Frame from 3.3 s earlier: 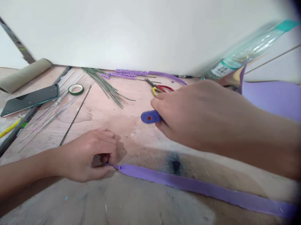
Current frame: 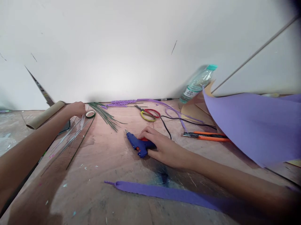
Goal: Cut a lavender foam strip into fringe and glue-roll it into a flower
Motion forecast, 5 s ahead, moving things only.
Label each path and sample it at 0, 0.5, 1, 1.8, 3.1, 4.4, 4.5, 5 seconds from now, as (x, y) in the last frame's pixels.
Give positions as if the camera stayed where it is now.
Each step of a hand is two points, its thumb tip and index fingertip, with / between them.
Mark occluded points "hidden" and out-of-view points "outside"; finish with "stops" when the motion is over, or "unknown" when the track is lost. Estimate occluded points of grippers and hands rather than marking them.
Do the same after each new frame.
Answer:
blue hot glue gun: (139, 144) (139, 142) (138, 123) (137, 130) (134, 131) (134, 141) (134, 141) (133, 138)
translucent glue stick: hidden (71, 122) (110, 170) (118, 171) (118, 173) hidden hidden (121, 181)
right hand: (149, 150)/(137, 143) (150, 149)/(139, 142) (139, 133)/(136, 126) (136, 140)/(136, 135) (132, 143)/(134, 136) (135, 151)/(137, 146) (134, 151)/(137, 145) (135, 149)/(137, 143)

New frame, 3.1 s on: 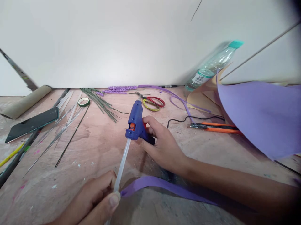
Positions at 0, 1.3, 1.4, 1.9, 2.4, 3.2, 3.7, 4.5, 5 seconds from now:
blue hot glue gun: (136, 122) (138, 134) (138, 134) (137, 131) (132, 132) (165, 181) stops
wide lavender foam strip: (172, 188) (172, 188) (172, 188) (172, 188) (172, 188) (128, 182) stops
translucent glue stick: (119, 175) hidden hidden (123, 186) (128, 198) (212, 190) (209, 191) (205, 188) (207, 187)
right hand: (134, 136)/(136, 128) (139, 146)/(143, 142) (138, 146)/(143, 141) (139, 144)/(142, 138) (141, 144)/(138, 135) (156, 183)/(153, 174) (149, 182)/(153, 176) (152, 183)/(156, 175) (153, 185)/(157, 176)

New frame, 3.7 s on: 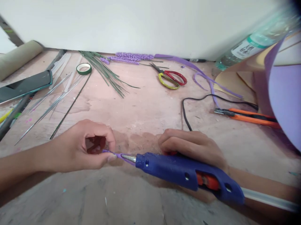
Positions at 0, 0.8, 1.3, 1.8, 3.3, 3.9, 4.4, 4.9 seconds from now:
blue hot glue gun: (186, 174) (185, 172) (186, 171) (186, 172) (192, 171) (192, 171) (195, 172) (195, 163)
wide lavender foam strip: (129, 161) (130, 162) (131, 161) (130, 161) (134, 162) (134, 161) (137, 162) (154, 165)
translucent glue stick: (272, 201) (268, 196) (268, 194) (269, 195) (263, 193) (262, 194) (264, 194) (265, 186)
right hand: (163, 169)/(167, 162) (172, 173)/(171, 161) (170, 173)/(172, 162) (165, 170)/(172, 163) (171, 169)/(178, 164) (172, 169)/(178, 164) (174, 170)/(181, 164) (176, 158)/(180, 154)

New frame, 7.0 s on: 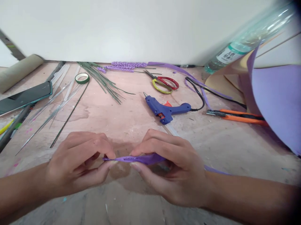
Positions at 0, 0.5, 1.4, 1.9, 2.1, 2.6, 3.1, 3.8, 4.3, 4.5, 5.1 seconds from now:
wide lavender foam strip: (150, 159) (150, 163) (153, 172) (155, 180) (155, 179) (154, 182) (156, 179) (162, 164) (155, 160) (147, 160) (166, 166)
left hand: (112, 156)/(113, 161) (113, 160)/(112, 164) (130, 167)/(129, 169) (130, 170)/(124, 175) (130, 171)/(124, 176) (128, 177)/(128, 183) (129, 178)/(123, 178) (117, 157)/(118, 157) (115, 158)/(116, 161) (116, 158)/(116, 160) (112, 152)/(111, 158)
right hand: (134, 160)/(131, 161) (133, 162)/(135, 168) (134, 167)/(134, 174) (134, 171)/(138, 182) (135, 172)/(141, 180) (133, 182)/(130, 175) (134, 176)/(134, 178) (168, 135)/(165, 119) (125, 153)/(120, 141) (121, 157)/(123, 164) (149, 110)/(178, 135)

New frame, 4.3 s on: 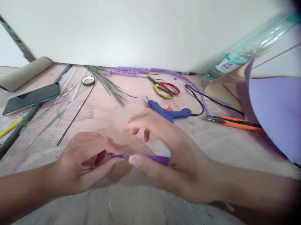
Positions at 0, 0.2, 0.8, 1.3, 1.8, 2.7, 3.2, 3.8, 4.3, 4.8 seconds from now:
blue hot glue gun: (166, 112) (166, 112) (166, 112) (166, 112) (166, 112) (166, 112) (166, 112) (166, 112) (166, 112) (168, 97)
wide lavender foam strip: (159, 160) (152, 160) (169, 166) (152, 161) (155, 161) (190, 178) (202, 188) (190, 170) (202, 169) (198, 166)
translucent glue stick: (224, 193) (224, 193) (224, 193) (224, 193) (224, 193) (224, 193) (224, 193) (224, 193) (224, 193) (204, 129)
left hand: (120, 157)/(122, 160) (122, 157)/(122, 159) (118, 152)/(117, 157) (120, 152)/(118, 158) (122, 157)/(121, 163) (99, 135)/(97, 142) (109, 144)/(106, 154) (112, 140)/(117, 145) (109, 143)/(119, 142) (119, 156)/(118, 159)
right hand: (131, 152)/(127, 141) (127, 156)/(128, 163) (154, 114)/(181, 137) (129, 156)/(132, 160) (133, 154)/(136, 165) (172, 137)/(175, 143) (175, 128)/(171, 127) unknown

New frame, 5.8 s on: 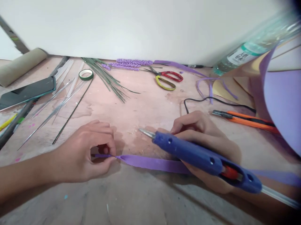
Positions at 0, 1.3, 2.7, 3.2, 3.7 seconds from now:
blue hot glue gun: (202, 157) (173, 168) stops
wide lavender foam strip: (172, 166) (126, 161) stops
translucent glue stick: (281, 198) (254, 186) (249, 188) (253, 186) (253, 185)
right hand: (176, 148)/(173, 145) (167, 174)/(162, 160) (168, 176)/(160, 160) (162, 172)/(163, 160) (165, 172)/(163, 160)

